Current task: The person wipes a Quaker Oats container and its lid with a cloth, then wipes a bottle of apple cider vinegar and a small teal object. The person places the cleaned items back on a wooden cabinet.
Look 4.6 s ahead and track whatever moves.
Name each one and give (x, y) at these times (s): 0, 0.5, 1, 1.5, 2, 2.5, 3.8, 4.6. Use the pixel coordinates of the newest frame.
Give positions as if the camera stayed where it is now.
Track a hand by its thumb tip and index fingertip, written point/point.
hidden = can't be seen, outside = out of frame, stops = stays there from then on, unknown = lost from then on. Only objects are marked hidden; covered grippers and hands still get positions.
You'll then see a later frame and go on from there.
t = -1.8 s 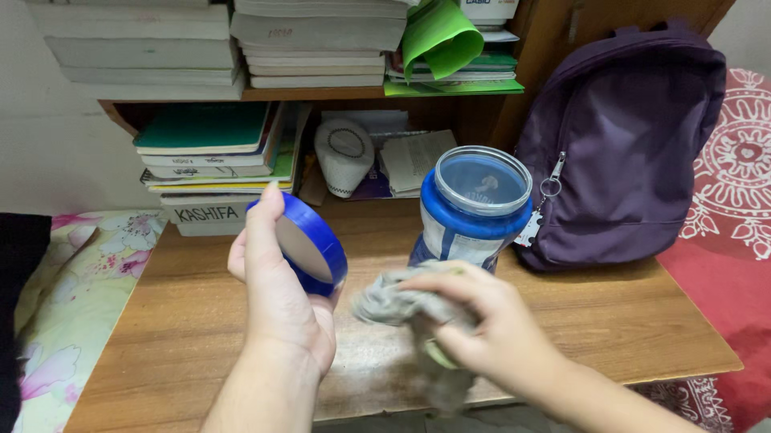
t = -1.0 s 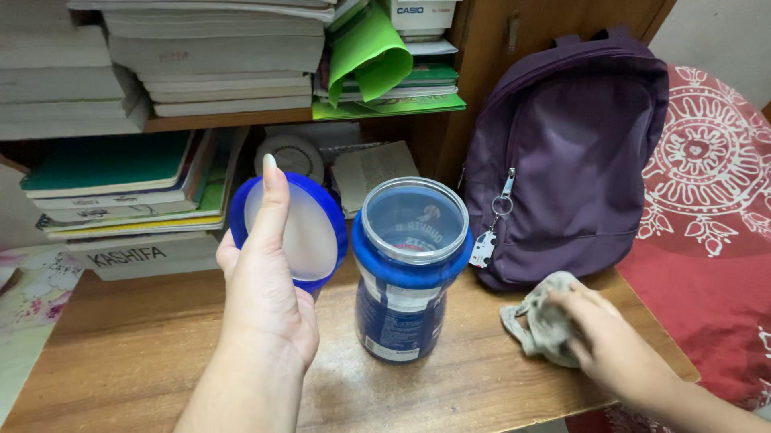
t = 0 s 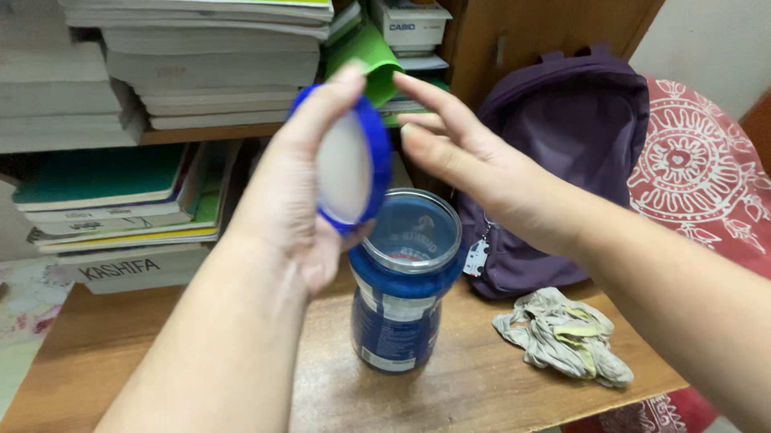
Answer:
blue Quaker jar lid: (343, 159) (433, 148) (411, 221) (405, 216) (408, 212) (417, 218) (411, 214) (414, 207)
blue Quaker Oats jar: (401, 286) (401, 286) (410, 274) (409, 274) (413, 276) (416, 271) stops
left hand: (349, 81)/(357, 110) (395, 148)/(367, 145) (455, 278)/(390, 194) (445, 280)/(388, 193) (450, 276)/(386, 194) (455, 267)/(386, 194) (456, 274)/(391, 190) (457, 264)/(387, 184)
right hand: (416, 149)/(400, 90) (430, 191)/(398, 95) (425, 275)/(373, 195) (374, 257)/(390, 179) (381, 253)/(375, 185) (446, 267)/(424, 169) (389, 259)/(423, 175) (410, 257)/(422, 175)

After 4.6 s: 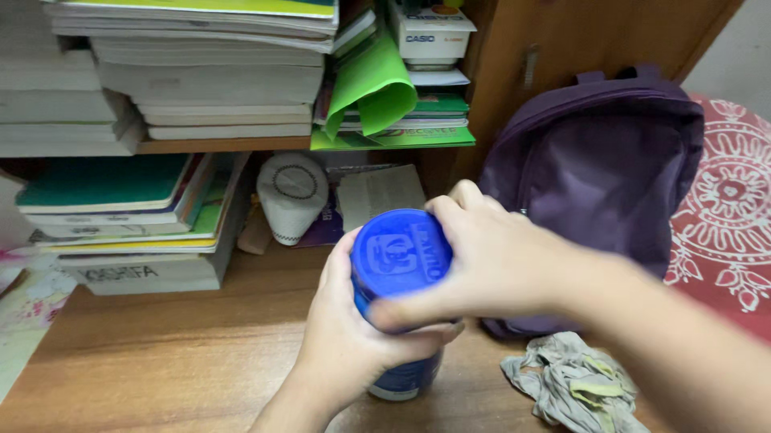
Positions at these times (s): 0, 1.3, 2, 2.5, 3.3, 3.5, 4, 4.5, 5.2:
blue Quaker jar lid: (404, 256) (403, 260) (324, 266) (275, 290) hidden hidden hidden hidden hidden
blue Quaker Oats jar: (404, 325) (406, 329) (327, 365) (273, 394) hidden hidden hidden hidden hidden
left hand: (447, 332)/(376, 225) (453, 335)/(383, 229) (371, 349)/(311, 232) (316, 368)/(247, 248) outside outside outside outside outside
right hand: (391, 324)/(418, 215) (382, 325)/(421, 211) (294, 340)/(352, 226) (240, 385)/(317, 227) outside outside outside outside outside

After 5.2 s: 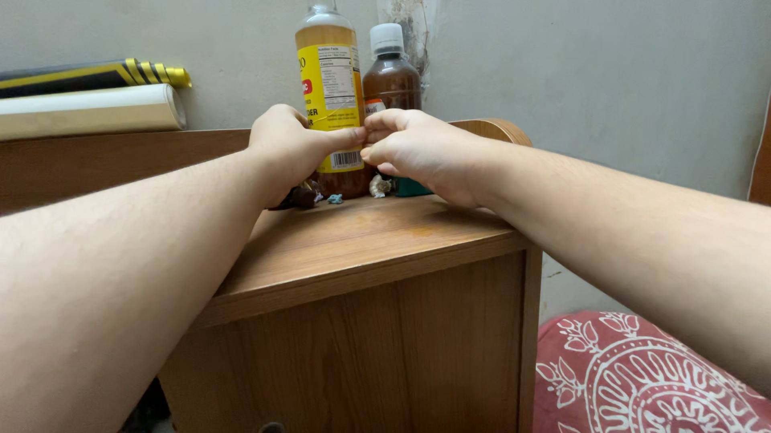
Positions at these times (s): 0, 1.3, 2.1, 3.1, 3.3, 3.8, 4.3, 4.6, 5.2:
apple cider vinegar bottle with yellow label: (334, 108) (82, 181) hidden outside outside outside outside outside hidden

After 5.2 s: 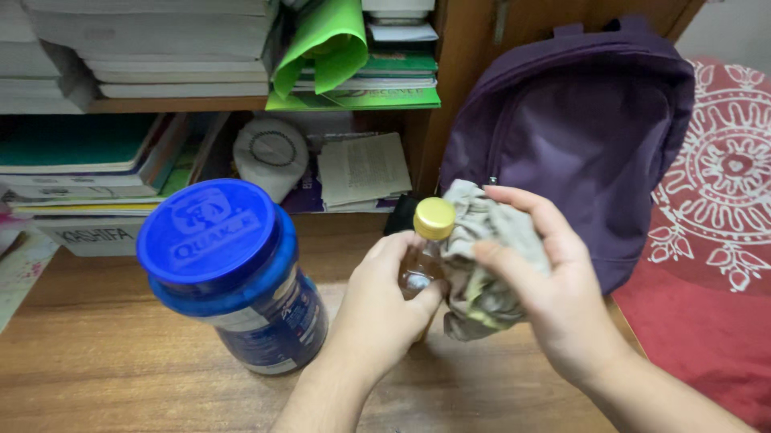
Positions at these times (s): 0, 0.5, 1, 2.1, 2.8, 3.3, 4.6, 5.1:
grey cleaning cloth: (488, 259) (449, 271) (439, 331) (416, 208) (458, 318) (390, 305) (386, 366) (332, 416)
apple cider vinegar bottle with yellow label: (424, 267) (423, 269) (420, 276) (429, 254) (436, 283) (359, 312) (334, 383) (314, 403)
left hand: (439, 288)/(424, 248) (426, 296)/(423, 241) (442, 295)/(421, 226) (450, 194)/(400, 176) (452, 219)/(454, 229) (295, 211)/(316, 251) (118, 400)/(200, 387) outside/(197, 398)
right hand: (483, 255)/(486, 205) (408, 272)/(415, 235) (459, 264)/(434, 274) (457, 218)/(425, 228) (478, 270)/(461, 281) (391, 282)/(376, 273) (386, 350)/(378, 329) (328, 415)/(308, 361)

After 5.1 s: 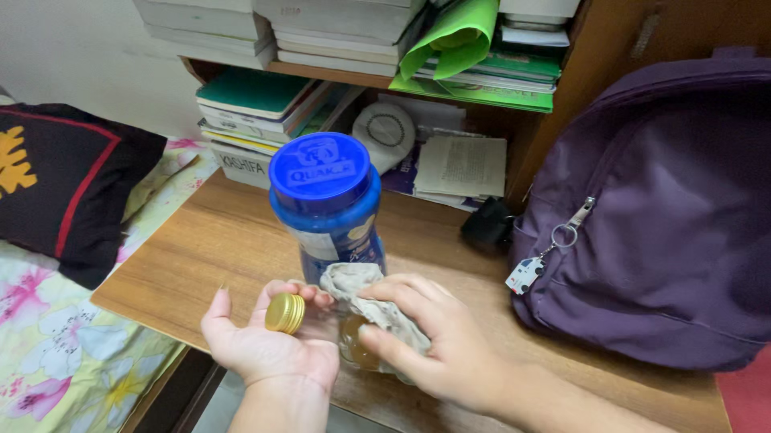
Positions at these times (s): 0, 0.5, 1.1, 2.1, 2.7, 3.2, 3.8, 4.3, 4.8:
grey cleaning cloth: (373, 307) (414, 329) (469, 312) (450, 308) (518, 236) (510, 243) (511, 277) (522, 275) (538, 299)
apple cider vinegar bottle with yellow label: (359, 338) (375, 332) (411, 324) (421, 319) (486, 328) (508, 348) (486, 353) (491, 342) (493, 313)
left hand: (214, 298)/(279, 295) (273, 241)/(294, 257) (294, 254)/(319, 282) (280, 259)/(352, 246) (359, 207)/(415, 237) (431, 196)/(488, 194) (535, 260)/(528, 249) (524, 363)/(500, 263) (509, 368)/(502, 275)
right hand: (368, 342)/(363, 297) (408, 385)/(404, 300) (450, 331)/(443, 281) (446, 289)/(438, 289) (528, 203)/(506, 185) (511, 279)/(495, 235) (507, 315)/(503, 258) (517, 241)/(513, 237) (561, 227)/(544, 225)

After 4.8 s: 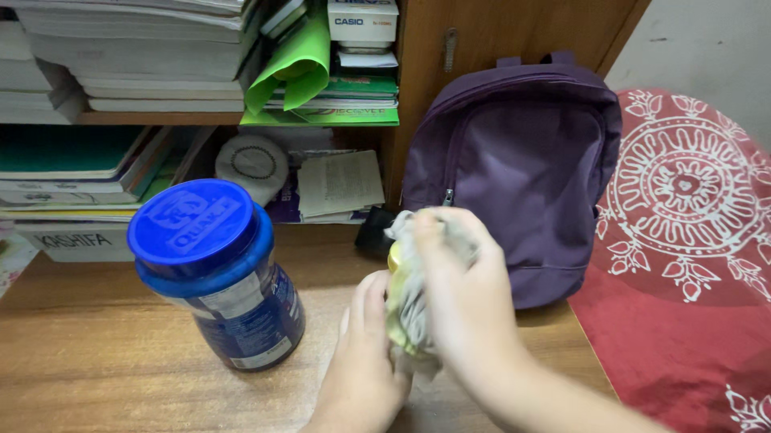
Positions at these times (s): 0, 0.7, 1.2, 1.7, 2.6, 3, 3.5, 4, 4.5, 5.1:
grey cleaning cloth: (419, 283) (398, 263) (430, 305) (439, 316) (372, 274) (376, 285) (443, 326) (432, 322) (445, 301) (454, 376)
apple cider vinegar bottle with yellow label: (394, 307) (383, 326) (398, 310) (396, 315) (404, 307) (410, 309) (408, 318) (405, 307) (399, 310) (395, 309)
left hand: (419, 351)/(392, 270) (402, 342)/(385, 271) (408, 345)/(382, 265) (407, 363)/(383, 268) (446, 305)/(320, 264) (434, 318)/(335, 249) (448, 318)/(407, 277) (447, 291)/(426, 265) (439, 304)/(419, 271) (433, 309)/(407, 275)
right hand: (420, 216)/(409, 218) (398, 229)/(384, 216) (435, 253)/(413, 252) (419, 266)/(412, 268) (381, 237)/(376, 281) (372, 257)/(367, 279) (412, 280)/(393, 313) (464, 296)/(427, 268) (404, 387)/(406, 329) (473, 413)/(448, 365)

